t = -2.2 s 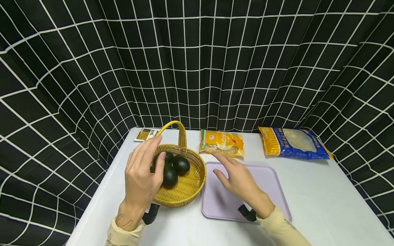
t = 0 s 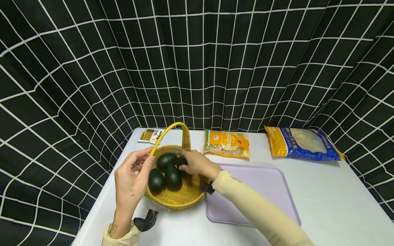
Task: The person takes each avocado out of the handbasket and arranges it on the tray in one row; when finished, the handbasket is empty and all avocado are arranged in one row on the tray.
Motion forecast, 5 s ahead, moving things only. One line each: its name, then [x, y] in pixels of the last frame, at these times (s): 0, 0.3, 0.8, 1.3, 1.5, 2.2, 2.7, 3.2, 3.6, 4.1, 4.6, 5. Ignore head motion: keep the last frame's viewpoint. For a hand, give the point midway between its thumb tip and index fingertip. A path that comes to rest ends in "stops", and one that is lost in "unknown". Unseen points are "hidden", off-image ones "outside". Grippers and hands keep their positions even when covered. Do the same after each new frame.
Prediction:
dark green avocado: [183, 165] [182, 165] [182, 164] [183, 165] [184, 165] [184, 161] [195, 156] [209, 155] [216, 160] [220, 167] [221, 174] [220, 180]
right hand: [182, 161] [181, 162] [181, 164] [182, 165] [183, 165] [183, 160] [195, 154] [209, 152] [216, 157] [222, 163] [223, 170] [221, 175]

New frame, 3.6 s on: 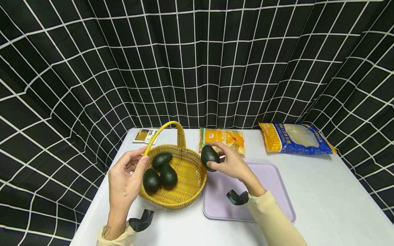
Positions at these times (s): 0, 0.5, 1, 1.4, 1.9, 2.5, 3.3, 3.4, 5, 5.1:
dark green avocado: [211, 158] [215, 165] [216, 172] [215, 177] [215, 179] stops
right hand: [211, 154] [217, 160] [219, 167] [217, 172] [215, 174] [215, 174] [217, 172] [218, 172] [184, 160] [182, 160]

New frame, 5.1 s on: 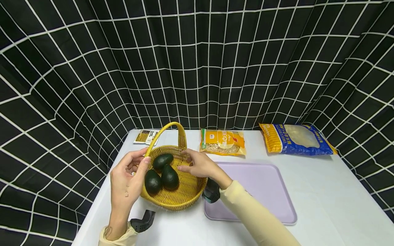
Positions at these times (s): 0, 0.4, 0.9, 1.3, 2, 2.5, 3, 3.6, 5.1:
dark green avocado: [170, 178] [170, 178] [170, 178] [169, 177] [169, 176] [170, 176] [172, 173] [176, 168] [222, 161]
right hand: [183, 161] [177, 164] [172, 171] [168, 170] [167, 173] [169, 174] [171, 170] [176, 164] [223, 156]

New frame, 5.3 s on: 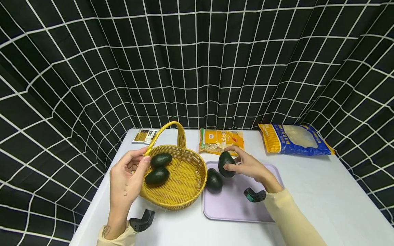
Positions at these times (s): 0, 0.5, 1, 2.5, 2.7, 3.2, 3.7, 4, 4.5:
dark green avocado: [227, 164] [232, 173] [231, 179] stops
right hand: [229, 159] [233, 167] [231, 172] [232, 163] [228, 159] [203, 158] [180, 165] [173, 168] [164, 172]

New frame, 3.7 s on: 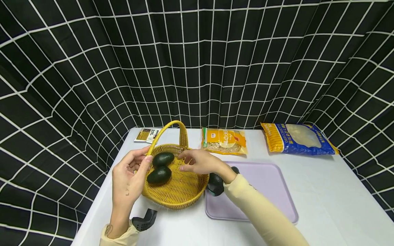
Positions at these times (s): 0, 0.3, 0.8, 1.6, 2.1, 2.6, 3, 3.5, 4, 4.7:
dark green avocado: [159, 176] [159, 176] [159, 176] [159, 176] [159, 177] [159, 178] [159, 177] [160, 177] [163, 170] [183, 158]
right hand: [183, 164] [175, 168] [166, 171] [160, 178] [162, 178] [161, 179] [158, 178] [159, 180] [162, 173] [185, 155]

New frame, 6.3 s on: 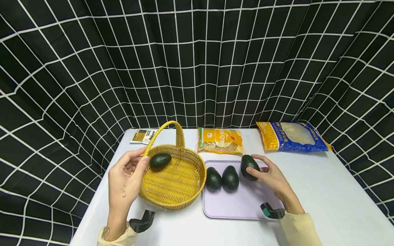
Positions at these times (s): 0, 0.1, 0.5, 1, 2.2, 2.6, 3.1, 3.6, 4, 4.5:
dark green avocado: [250, 167] [251, 170] [251, 177] [248, 179] stops
right hand: [253, 162] [254, 165] [255, 171] [252, 174] [255, 168] [251, 152] [222, 145] [195, 147] [181, 152] [174, 158]

